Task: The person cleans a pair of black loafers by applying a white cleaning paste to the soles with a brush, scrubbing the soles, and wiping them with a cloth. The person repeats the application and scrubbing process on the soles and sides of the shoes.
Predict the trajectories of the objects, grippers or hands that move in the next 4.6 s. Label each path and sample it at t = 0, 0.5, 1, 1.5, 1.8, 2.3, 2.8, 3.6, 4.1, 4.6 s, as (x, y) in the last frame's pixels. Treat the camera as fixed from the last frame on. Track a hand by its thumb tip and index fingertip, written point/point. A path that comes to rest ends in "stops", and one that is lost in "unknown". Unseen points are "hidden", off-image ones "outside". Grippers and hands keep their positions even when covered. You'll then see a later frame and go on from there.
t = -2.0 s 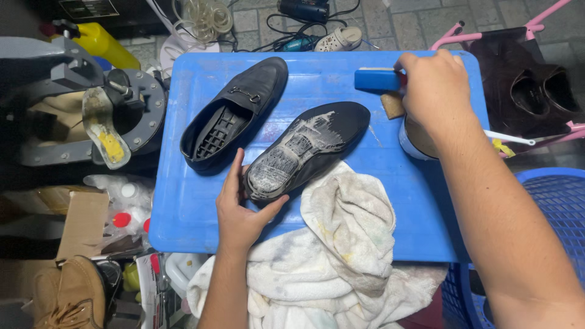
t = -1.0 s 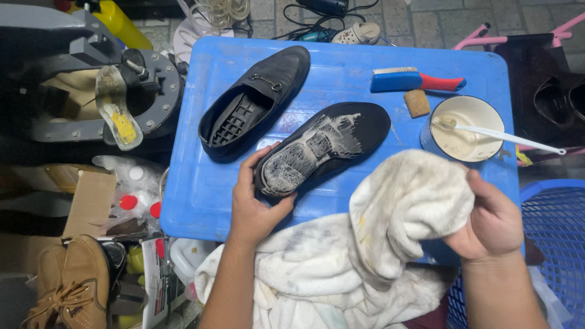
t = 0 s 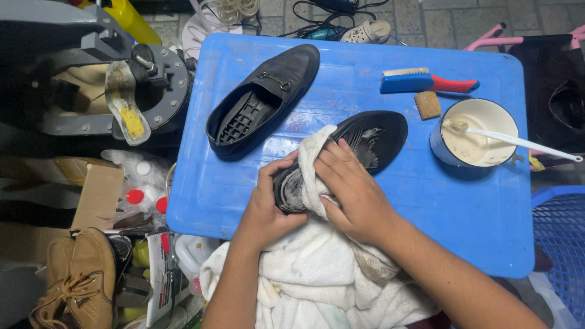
black loafer: (352, 151) (353, 151) (351, 156) (339, 156) (348, 153) (348, 151) (337, 150) (339, 158) (348, 152) (357, 155)
stained white towel: (324, 260) (326, 257) (323, 256) (320, 258) (314, 273) (312, 278) (323, 265) (327, 258) (315, 267) (309, 272)
left hand: (309, 214)/(289, 162) (311, 213)/(293, 164) (312, 208)/(294, 161) (308, 208)/(289, 167) (311, 205)/(289, 163) (300, 195)/(287, 176) (299, 193)/(282, 160) (303, 194)/(286, 161) (305, 195)/(290, 161) (307, 195)/(293, 173)
right hand: (324, 200)/(312, 160) (340, 183)/(330, 155) (348, 195)/(342, 175) (353, 190)/(340, 157) (312, 214)/(298, 185) (292, 216)/(280, 194) (324, 203)/(317, 184) (382, 177)/(380, 146) (343, 189)/(333, 167) (293, 198)/(291, 172)

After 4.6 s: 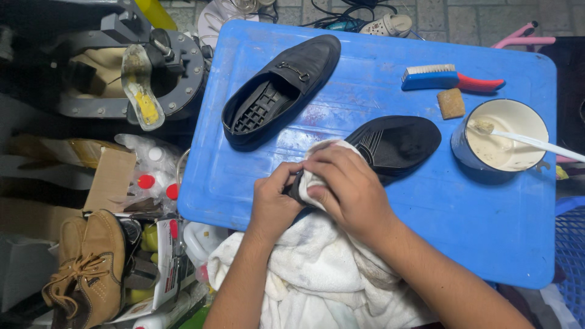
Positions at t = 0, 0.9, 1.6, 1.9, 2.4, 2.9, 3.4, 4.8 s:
stained white towel: (320, 267) (320, 270) (344, 254) (345, 257) (337, 261) (335, 262) stops
left hand: (320, 189)/(307, 166) (314, 184)/(308, 164) (336, 219)/(309, 142) (332, 180)/(297, 135) (341, 197)/(316, 152) (345, 201)/(318, 165) (347, 205)/(320, 174) (346, 203)/(312, 177)
right hand: (308, 192)/(307, 165) (307, 214)/(300, 189) (436, 182)/(441, 164) (395, 182)/(412, 178) (371, 180)/(376, 171) (372, 166)/(382, 164) (369, 168)/(375, 162) (358, 164)/(366, 158)

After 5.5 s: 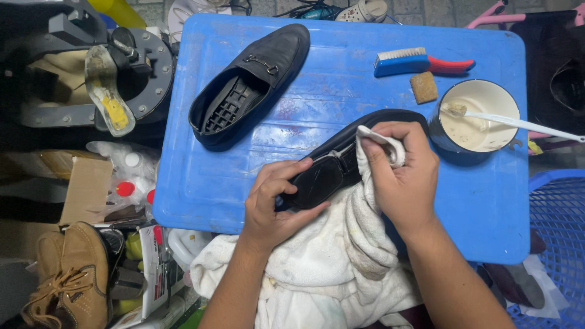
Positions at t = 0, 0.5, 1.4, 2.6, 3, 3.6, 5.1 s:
black loafer: (343, 160) (338, 162) (336, 164) (361, 142) (359, 146) (329, 163) (344, 145)
left hand: (329, 206)/(293, 187) (329, 208)/(295, 190) (330, 210)/(299, 194) (326, 207)/(290, 187) (324, 206)/(285, 183) (316, 202)/(272, 181) (307, 177)/(269, 163)
right hand: (367, 142)/(379, 135) (367, 151)/(361, 138) (360, 159)/(347, 148) (332, 176)/(330, 157) (336, 167)/(337, 150) (335, 165)/(333, 146) (340, 184)/(336, 170)

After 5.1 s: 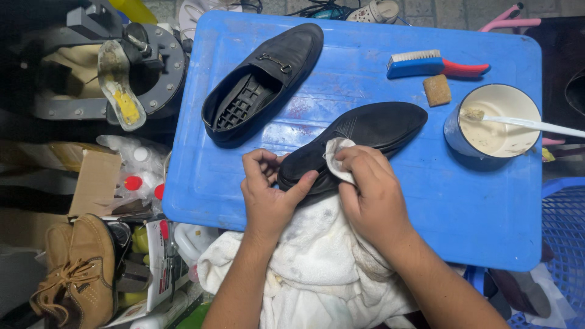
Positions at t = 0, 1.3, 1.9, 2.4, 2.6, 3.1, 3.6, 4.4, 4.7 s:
black loafer: (352, 142) (346, 150) (342, 157) (341, 156) (337, 160) (342, 157) (344, 153) (352, 146) (348, 146)
stained white towel: (318, 260) (318, 257) (319, 257) (315, 259) (315, 260) (316, 260) (316, 260) (314, 273) (315, 268)
left hand: (313, 173)/(275, 159) (327, 209)/(277, 167) (329, 213)/(290, 183) (331, 215)/(293, 187) (331, 215)/(293, 188) (332, 210)/(294, 183) (329, 209)/(291, 182) (322, 193)/(281, 134) (323, 188)/(284, 131)
right hand: (346, 181)/(343, 167) (374, 174)/(371, 162) (357, 170)/(383, 163) (342, 167)/(370, 163) (346, 159)/(371, 157) (343, 171)/(359, 167) (348, 169)/(367, 167) (322, 211)/(310, 201) (356, 227)/(345, 211)

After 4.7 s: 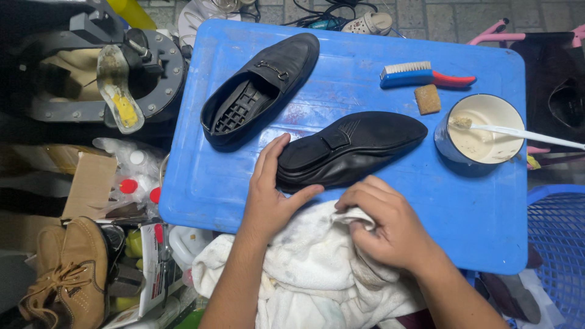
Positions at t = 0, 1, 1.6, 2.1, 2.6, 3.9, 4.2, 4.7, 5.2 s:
black loafer: (347, 149) (350, 161) (332, 149) (308, 142) (308, 142) (308, 142) (314, 139) (96, 173) (183, 87)
black loafer: (260, 91) (260, 91) (260, 91) (260, 91) (260, 91) (260, 91) (260, 91) (260, 91) (302, 125)
stained white towel: (315, 267) (328, 249) (306, 264) (301, 284) (324, 271) stops
left hand: (323, 190)/(286, 134) (315, 201)/(298, 164) (294, 175)/(267, 141) (243, 171)/(230, 163) (176, 241)/(193, 223) (280, 233)/(283, 223) (327, 169)/(308, 150) (64, 204)/(87, 214) (211, 122)/(186, 118)
right hand: (355, 227)/(345, 211) (357, 179)/(362, 164) (351, 218)/(346, 194) (349, 163)/(357, 135) (350, 151)/(344, 124) (362, 136)/(372, 106) (365, 137)/(376, 105) (308, 136)/(294, 99) (329, 111)/(327, 104)

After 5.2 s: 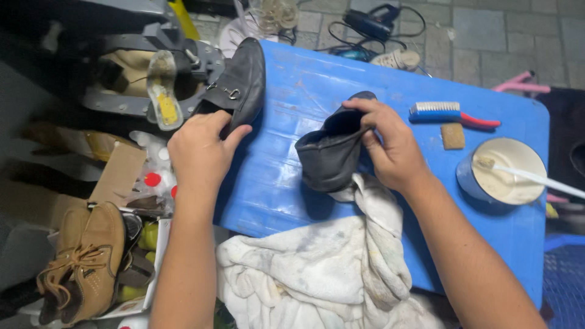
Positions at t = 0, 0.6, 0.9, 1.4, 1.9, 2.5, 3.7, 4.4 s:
black loafer: (229, 96) (286, 118) stops
black loafer: (334, 144) (359, 172) (375, 165) (380, 163) (378, 167) (383, 171) (374, 168) (370, 160)
blue and red scrub brush: (453, 115) (453, 115) (453, 115) (453, 115) (441, 121) (561, 184) (532, 185) (401, 158)
stained white towel: (320, 270) (320, 270) (334, 266) (357, 269) stops
left hand: (248, 130)/(227, 124) (329, 198)/(321, 135) (340, 202)/(330, 152) (353, 195)/(340, 151) (349, 196)/(339, 158) (351, 199)/(343, 159) (343, 193)/(332, 156) (346, 185)/(332, 152)
right hand: (360, 135)/(359, 128) (341, 140)/(341, 128) (369, 224)/(378, 198) (455, 186)/(462, 168) (467, 135)/(469, 124) (567, 203)/(581, 179) (531, 200)/(545, 178) (395, 179)/(407, 149)

